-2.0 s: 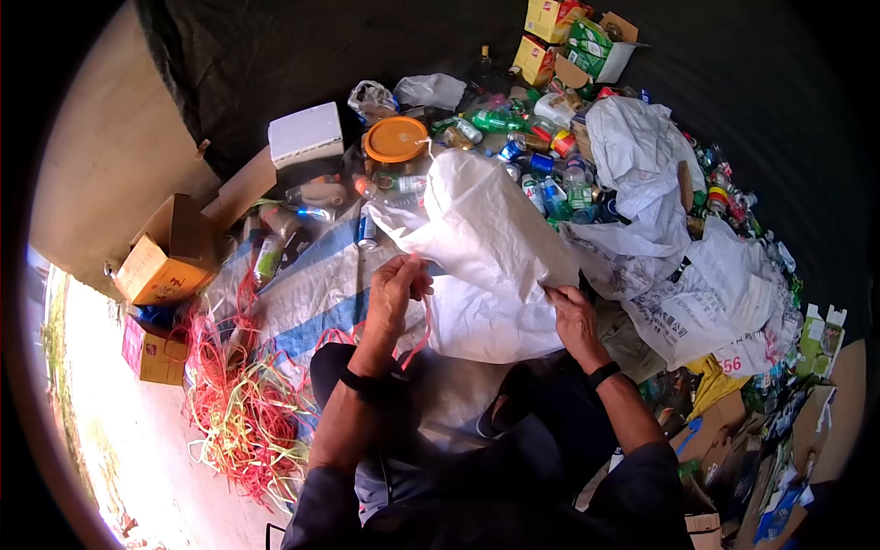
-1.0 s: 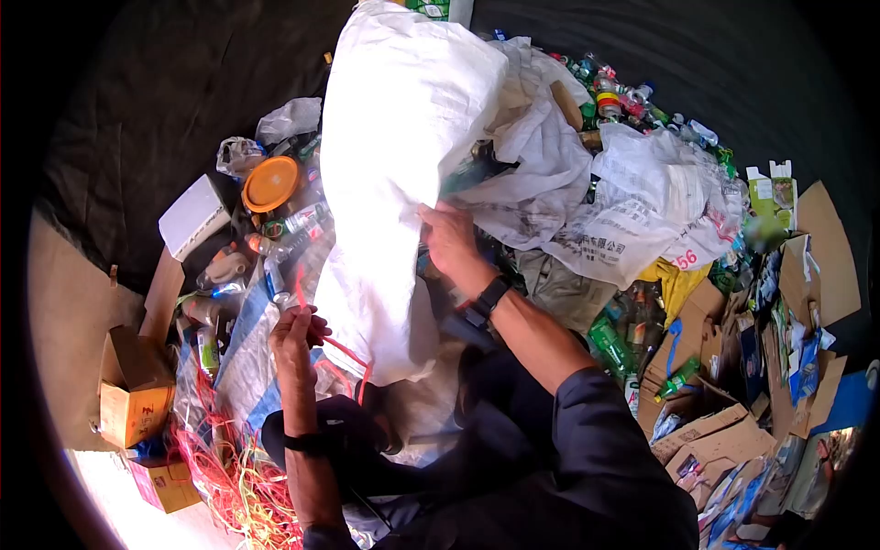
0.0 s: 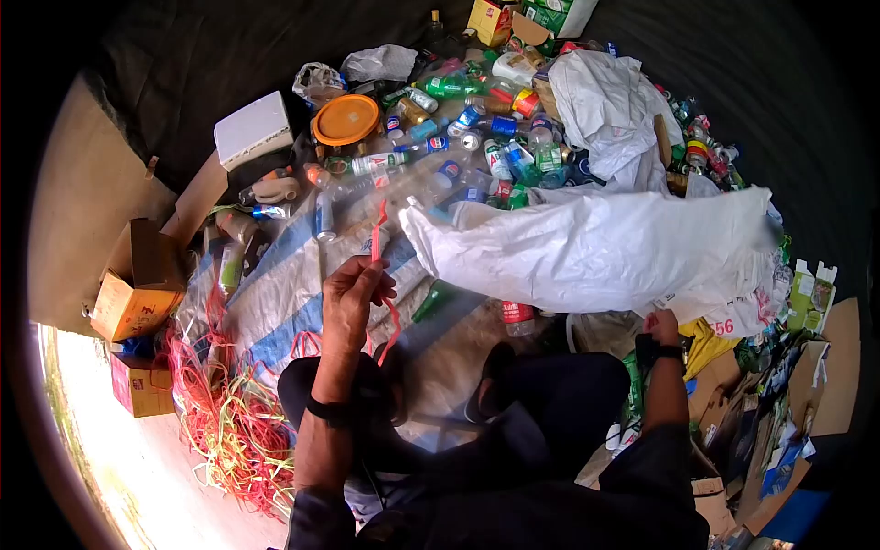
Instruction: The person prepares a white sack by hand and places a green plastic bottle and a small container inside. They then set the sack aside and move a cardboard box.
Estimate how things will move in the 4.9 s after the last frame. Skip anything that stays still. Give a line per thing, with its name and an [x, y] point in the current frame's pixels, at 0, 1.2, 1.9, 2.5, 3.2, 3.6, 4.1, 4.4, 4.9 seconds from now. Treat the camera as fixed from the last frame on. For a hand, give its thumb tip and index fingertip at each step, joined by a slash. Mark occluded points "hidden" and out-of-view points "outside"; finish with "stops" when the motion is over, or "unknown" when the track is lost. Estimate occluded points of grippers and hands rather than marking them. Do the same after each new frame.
white woven sack: [584, 254] [575, 208] [437, 154] [497, 206] [491, 214] [512, 212] [486, 183] [449, 210] [462, 239]
red plastic string: [382, 286] [378, 284] [313, 314] [299, 345] [311, 326] [324, 306] stops
left hand: [375, 261]/[387, 265] [369, 257]/[381, 261] [274, 272]/[289, 272] [251, 350]/[244, 339] [320, 301]/[333, 284] [355, 360]/[374, 323] [437, 414]/[439, 371] [447, 405]/[455, 374] [444, 394]/[440, 337]
right hand: [645, 321]/[647, 320] [567, 161]/[572, 161] [516, 219]/[528, 191] [526, 225]/[533, 209] [584, 169]/[573, 160] [600, 154]/[591, 148] [557, 73]/[550, 69] [523, 65]/[508, 64] [542, 128]/[519, 128]

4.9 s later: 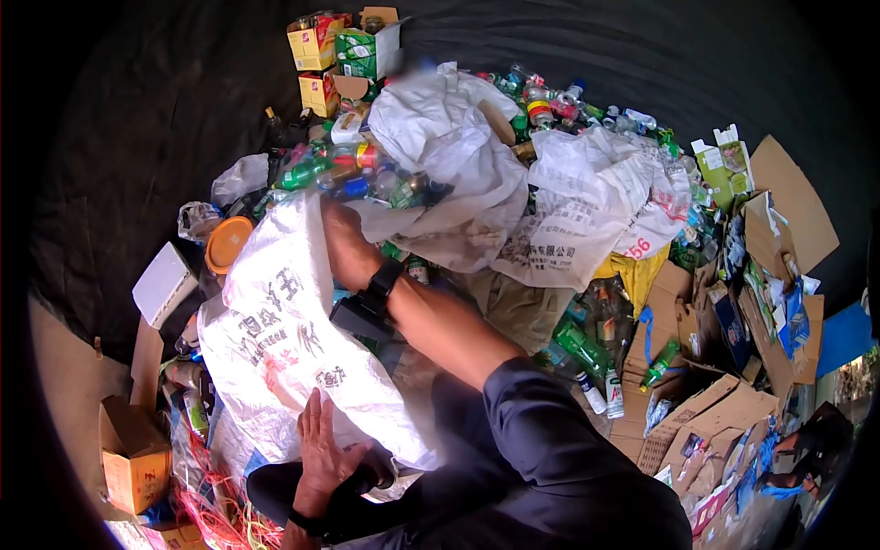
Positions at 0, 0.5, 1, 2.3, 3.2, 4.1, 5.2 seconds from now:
white woven sack: [296, 316] [289, 320] [282, 329] [270, 342] [297, 347] [314, 376] [318, 378]
left hand: [364, 441]/[329, 397] [360, 422]/[328, 386] [365, 433]/[339, 403] [347, 413]/[336, 394] [292, 386]/[298, 376] [260, 372]/[265, 377] [303, 372]/[303, 360]
right hand: [309, 202]/[298, 210] [317, 195]/[297, 209] [301, 203]/[286, 207] [266, 279]/[265, 277] [357, 327]/[347, 327] [372, 359]/[385, 361] [343, 361]/[342, 342]

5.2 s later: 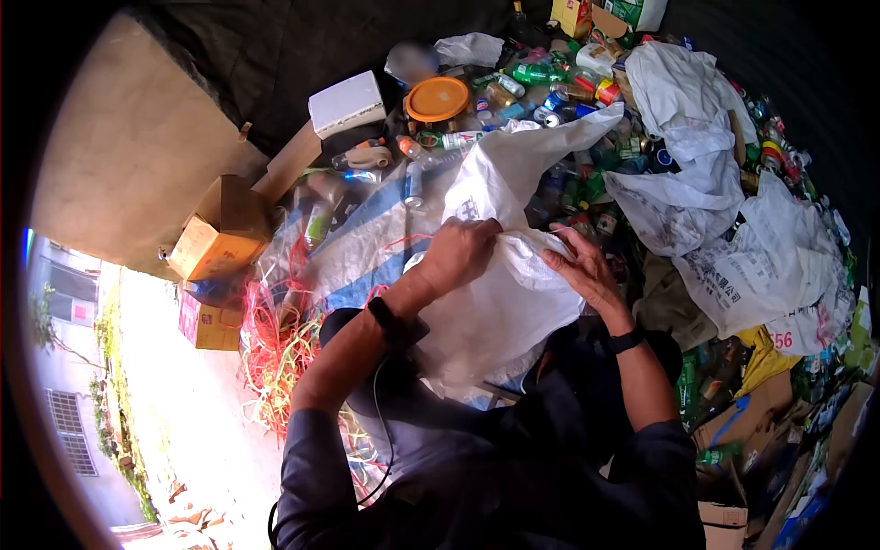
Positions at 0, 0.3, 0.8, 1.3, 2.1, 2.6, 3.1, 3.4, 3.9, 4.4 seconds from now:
white woven sack: [502, 254] [491, 275] [512, 251] [494, 259] [527, 261] [538, 251] [533, 237] [532, 237] [543, 245] [547, 268]
left hand: [490, 240]/[497, 229] [499, 223]/[503, 220] [491, 317]/[495, 292] [440, 282]/[442, 236] [479, 291]/[464, 252] [513, 267]/[506, 263] [476, 220]/[479, 229] [480, 234]/[477, 229] [471, 236]/[481, 215] [448, 223]/[451, 217]
right hand: [542, 254]/[544, 236] [519, 271]/[534, 215] [561, 230]/[560, 236] [559, 224]/[543, 226] [579, 252]/[596, 211] [586, 240]/[568, 213] [579, 256]/[618, 206] [574, 289]/[609, 236] [639, 263]/[637, 271] [667, 267]/[655, 256]

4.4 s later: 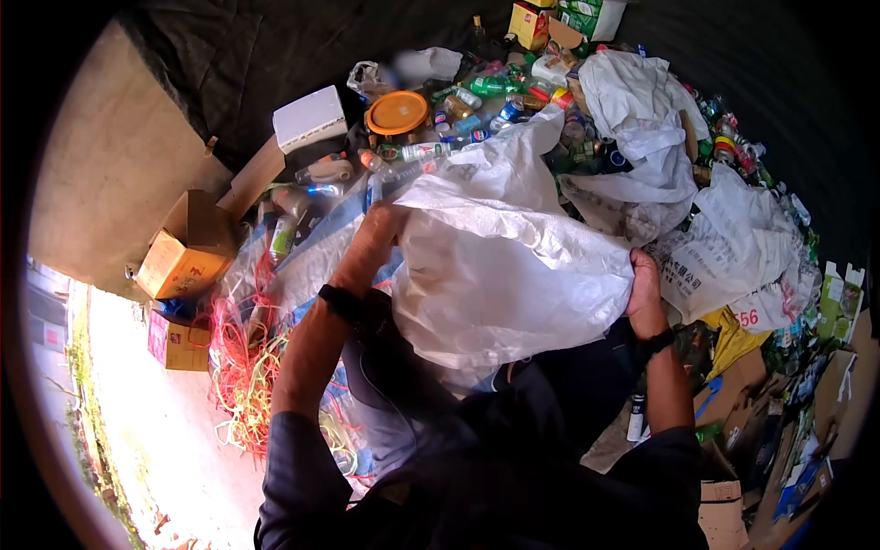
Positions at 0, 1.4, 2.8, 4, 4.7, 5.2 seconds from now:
white woven sack: [509, 261] [493, 259] [475, 256] [483, 252] [466, 267] [469, 270]
left hand: [413, 225]/[416, 219] [431, 140]/[434, 139] [384, 239]/[401, 187] [421, 184]/[427, 177] [385, 217]/[389, 202] [464, 268]/[473, 252]
right hand: [623, 254]/[610, 244] [564, 303]/[609, 268] [586, 257]/[573, 253] [576, 314]/[599, 294] [594, 287]/[582, 276] [547, 257]/[531, 260]

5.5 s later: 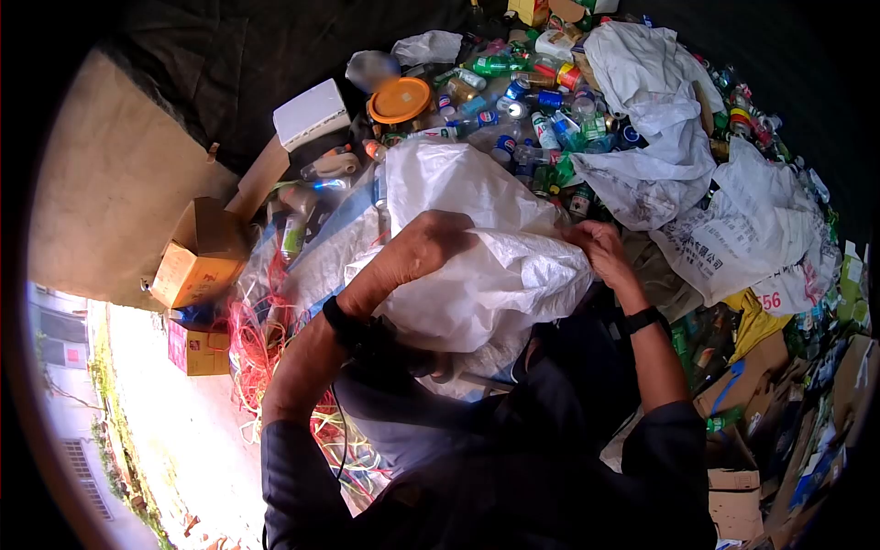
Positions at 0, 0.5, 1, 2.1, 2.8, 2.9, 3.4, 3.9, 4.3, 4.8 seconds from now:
white woven sack: [474, 254] [494, 242] [488, 250] [492, 268] [482, 283] [483, 290] [494, 285] [488, 248] [481, 223] [466, 231]
left hand: [472, 241]/[471, 236] [463, 171]/[464, 174] [455, 155]/[456, 159] [473, 194]/[478, 194] [470, 246]/[468, 204] [474, 251]/[478, 216] [447, 231]/[442, 198] [464, 331]/[469, 304] [417, 283]/[423, 258] [451, 339]/[460, 328]
right hand: [567, 232]/[564, 232] [569, 291]/[613, 261] [631, 239]/[632, 216] [564, 268]/[620, 235] [577, 258]/[568, 264] [575, 257]/[564, 263] [603, 246]/[591, 240] [630, 210]/[605, 198] [635, 219]/[615, 199] [621, 219]/[598, 199]

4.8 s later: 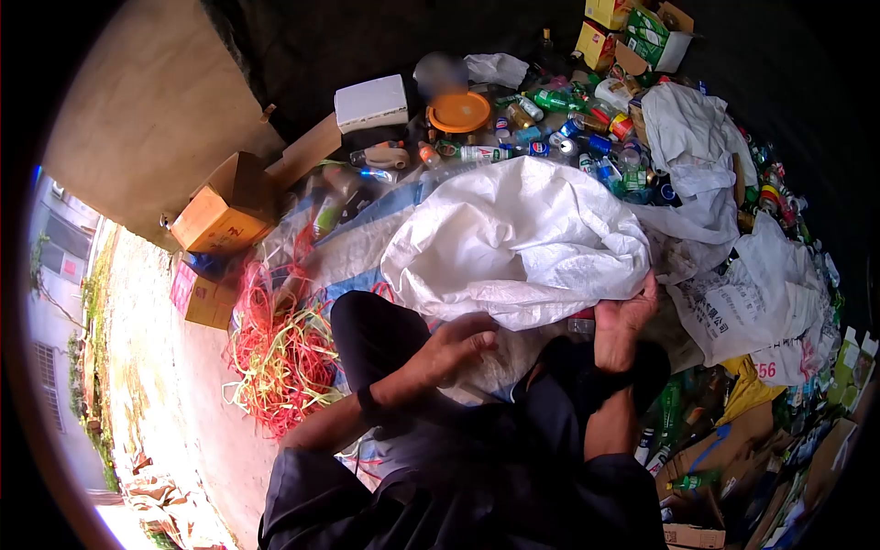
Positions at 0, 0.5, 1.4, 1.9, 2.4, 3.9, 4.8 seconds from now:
white woven sack: [516, 243] [490, 247] [566, 249] [540, 268] [535, 278] [542, 302] [530, 290]
left hand: [492, 332]/[495, 328] [461, 261]/[470, 244] [524, 281]/[536, 273] [413, 210]/[426, 192] [505, 273]/[506, 223] [528, 257]/[525, 247] [479, 212]/[473, 206]
right hand: [653, 261]/[637, 241] [541, 364]/[539, 317] [615, 270]/[633, 252] [669, 294]/[658, 288] [639, 282]/[631, 274] [597, 251]/[596, 260] [574, 353]/[588, 345]

